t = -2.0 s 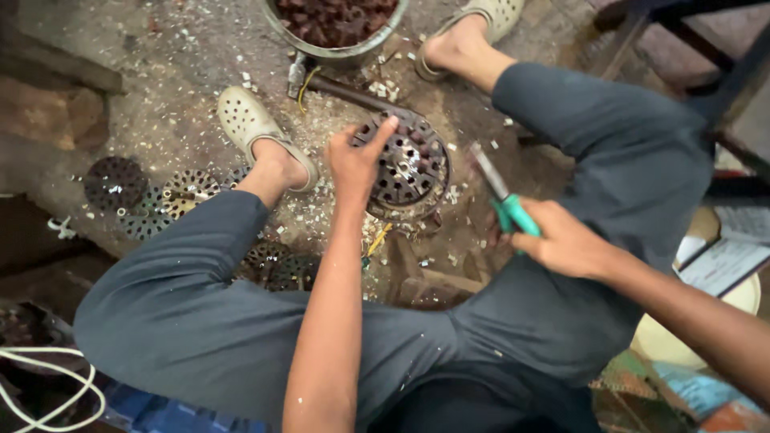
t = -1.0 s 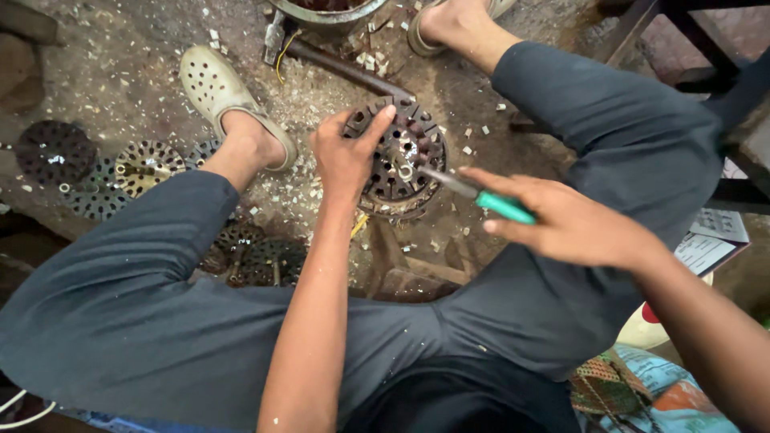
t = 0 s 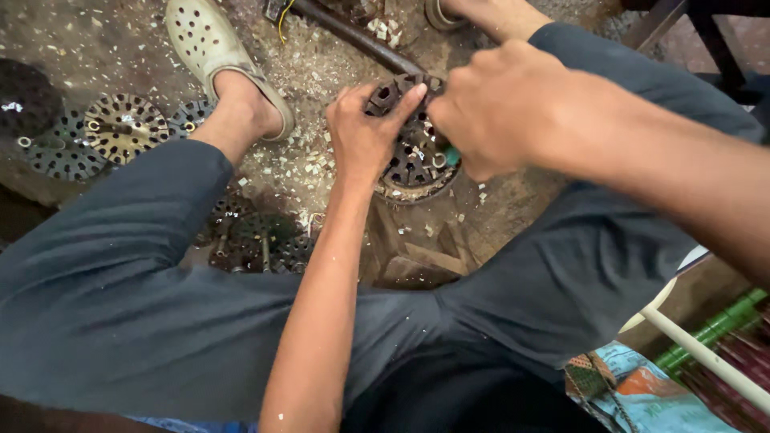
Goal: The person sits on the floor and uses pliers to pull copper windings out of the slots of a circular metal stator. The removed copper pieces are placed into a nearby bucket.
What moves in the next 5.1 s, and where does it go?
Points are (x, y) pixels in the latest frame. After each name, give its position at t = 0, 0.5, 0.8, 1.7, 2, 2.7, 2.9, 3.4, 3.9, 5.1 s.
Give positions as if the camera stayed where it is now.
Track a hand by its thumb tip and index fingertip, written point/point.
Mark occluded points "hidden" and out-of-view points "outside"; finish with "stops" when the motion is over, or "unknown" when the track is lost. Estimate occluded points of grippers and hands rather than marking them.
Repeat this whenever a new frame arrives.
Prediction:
green-handled needle-nose pliers: (451, 155) (447, 141) (444, 133) (542, 236) (552, 228) (513, 228) (514, 218) (486, 196) (479, 175) (485, 182)
round metal stator with copper windings: (413, 135) (400, 135) (409, 140) (413, 137) (427, 157) (458, 179) (462, 182) (439, 165) stops
left hand: (421, 92)/(397, 91) (416, 94)/(390, 85) (414, 96)/(390, 87) (392, 82)/(382, 78) (394, 165)/(354, 140) (456, 198)/(458, 179) (443, 204)/(450, 174) (410, 131)/(390, 105) (414, 127)/(383, 101) (420, 124)/(389, 103)
right hand: (491, 159)/(486, 130) (454, 170)/(452, 135) (486, 111)/(477, 86) (548, 265)/(529, 241) (546, 255)/(534, 233) (507, 266)/(513, 207) (509, 265)/(513, 189) (489, 234)/(477, 162) (490, 223)/(460, 154) (500, 227)/(472, 158)

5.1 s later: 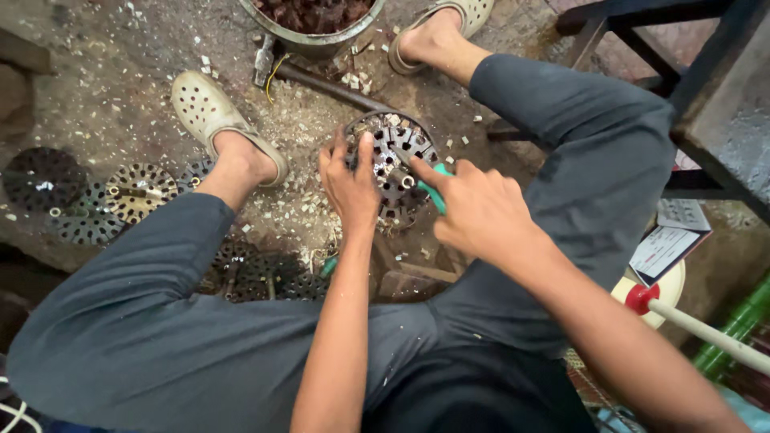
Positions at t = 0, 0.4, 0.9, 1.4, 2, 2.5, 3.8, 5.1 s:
green-handled needle-nose pliers: (427, 178) (424, 162) (618, 136) (423, 164) (401, 134) (424, 148) (523, 185) (429, 171)
round metal stator with copper windings: (393, 168) (393, 172) (386, 169) (382, 167) (384, 167) (385, 162) (382, 184) (382, 164)
left hand: (367, 139)/(341, 127) (368, 142)/(342, 127) (352, 138)/(329, 135) (355, 137)/(327, 128) (360, 135)/(332, 126) (357, 136)/(330, 127) (376, 204)/(379, 182) (360, 111)/(334, 116)
right hand: (448, 216)/(412, 159) (434, 211)/(408, 155) (565, 201)/(620, 107) (448, 202)/(398, 152) (415, 163)/(404, 143) (458, 185)/(402, 138) (512, 230)/(510, 161) (449, 192)/(439, 179)

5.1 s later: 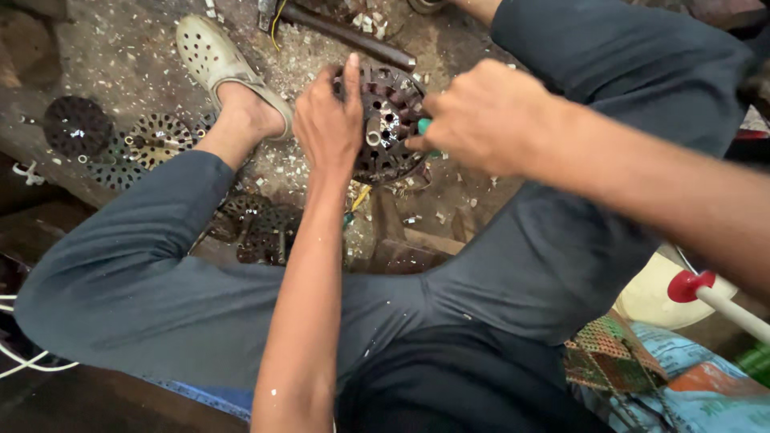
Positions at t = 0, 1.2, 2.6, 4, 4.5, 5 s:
green-handled needle-nose pliers: (425, 129) (393, 194) (434, 182) (419, 168) (382, 229) (399, 12)
round metal stator with copper windings: (380, 124) (381, 123) (360, 120) (363, 116) (365, 123) (363, 125)
left hand: (353, 62)/(331, 70) (334, 70)/(331, 83) (288, 72)/(325, 67) (315, 65)/(328, 79) (320, 68)/(325, 86) (323, 69)/(327, 88)
right hand: (444, 153)/(436, 139) (383, 199)/(389, 200) (437, 200)/(433, 170) (433, 198)/(435, 162) (386, 220)/(339, 235) (422, 63)/(415, 18)

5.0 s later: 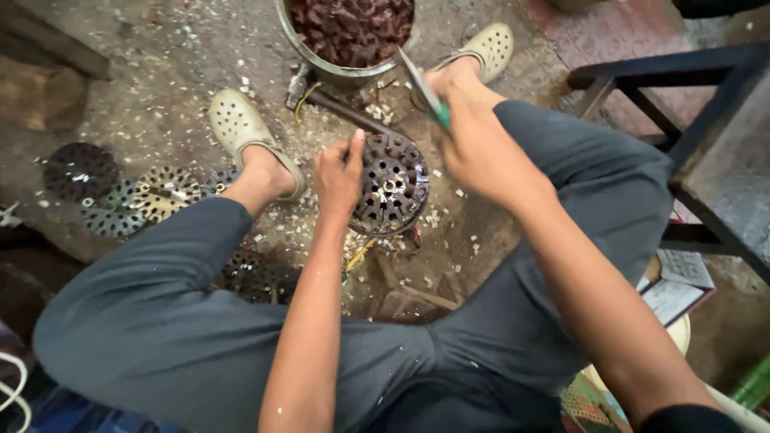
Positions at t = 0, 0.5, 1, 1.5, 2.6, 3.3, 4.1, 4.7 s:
green-handled needle-nose pliers: (433, 101) (468, 221) (423, 214) (433, 238) (447, 207) (427, 60) (421, 231) (413, 228)
round metal stator with copper windings: (385, 182) (378, 180) (382, 169) (383, 173) (379, 176) (379, 178) (379, 167) (383, 165)
left hand: (360, 133)/(356, 149) (369, 127)/(359, 142) (348, 117)/(345, 132) (357, 123)/(346, 136) (349, 127)/(338, 138) (343, 128)/(340, 151) (341, 123)/(341, 149) (348, 122)/(347, 148)
right hand: (446, 140)/(445, 107) (463, 233)/(454, 221) (430, 233)/(439, 220) (451, 238)/(405, 239) (458, 235)/(438, 213) (434, 95)/(436, 73) (425, 253)/(413, 206) (409, 252)/(390, 204)

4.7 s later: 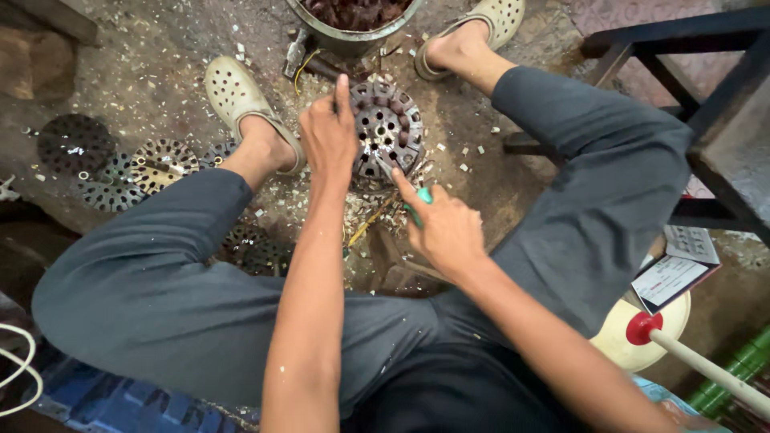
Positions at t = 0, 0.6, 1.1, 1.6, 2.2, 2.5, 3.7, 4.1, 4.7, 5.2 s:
green-handled needle-nose pliers: (413, 196) (420, 179) (413, 150) (417, 111) (436, 107) (525, 109) (428, 195) (418, 188) (434, 217) (449, 43)
round metal stator with copper windings: (383, 130) (382, 133) (379, 138) (383, 144) (383, 141) (382, 138) (378, 144) (378, 148) (373, 141) (387, 144)
left hand: (346, 82)/(344, 112) (345, 83)/(342, 109) (348, 85)/(345, 110) (348, 86)/(347, 109) (345, 83)/(346, 110) (345, 82)/(343, 109) (378, 88)/(361, 91) (383, 88)/(366, 86) (381, 85)/(362, 84) (356, 100)/(327, 91)
right hand: (409, 222)/(389, 171) (430, 207)/(394, 168) (431, 164)/(410, 151) (413, 148)/(423, 135) (428, 152)/(409, 136) (508, 163)/(481, 140) (426, 205)/(413, 220) (418, 202)/(438, 195) (435, 250)/(417, 232) (453, 77)/(450, 61)

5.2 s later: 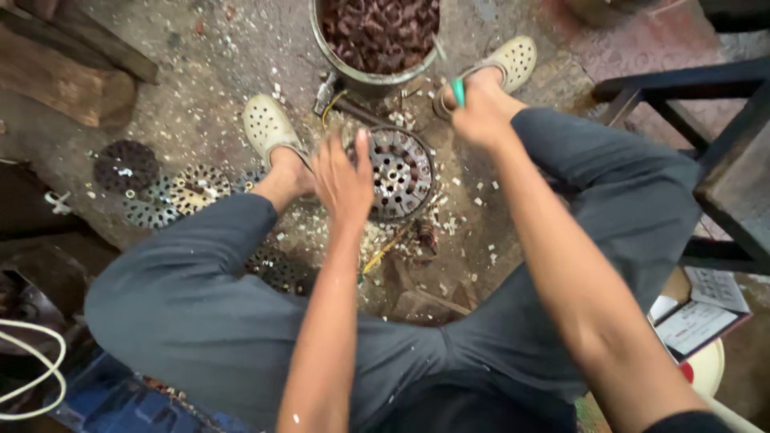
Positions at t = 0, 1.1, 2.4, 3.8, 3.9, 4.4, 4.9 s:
green-handled needle-nose pliers: (454, 82) (420, 206) (469, 202) (416, 216) (417, 210) (410, 210) (421, 225)
round metal stator with copper windings: (392, 172) (378, 165) (374, 168) (378, 167) (378, 165) (389, 166) (384, 167)
left hand: (364, 132)/(339, 123) (346, 123)/(345, 115) (354, 127)/(343, 118) (361, 129)/(347, 117) stops
right hand: (457, 112)/(454, 98) (429, 218)/(432, 215) (464, 222)/(455, 218) (437, 241)/(400, 207) (431, 240)/(394, 208) (424, 250)/(392, 211) (428, 255)/(394, 217)

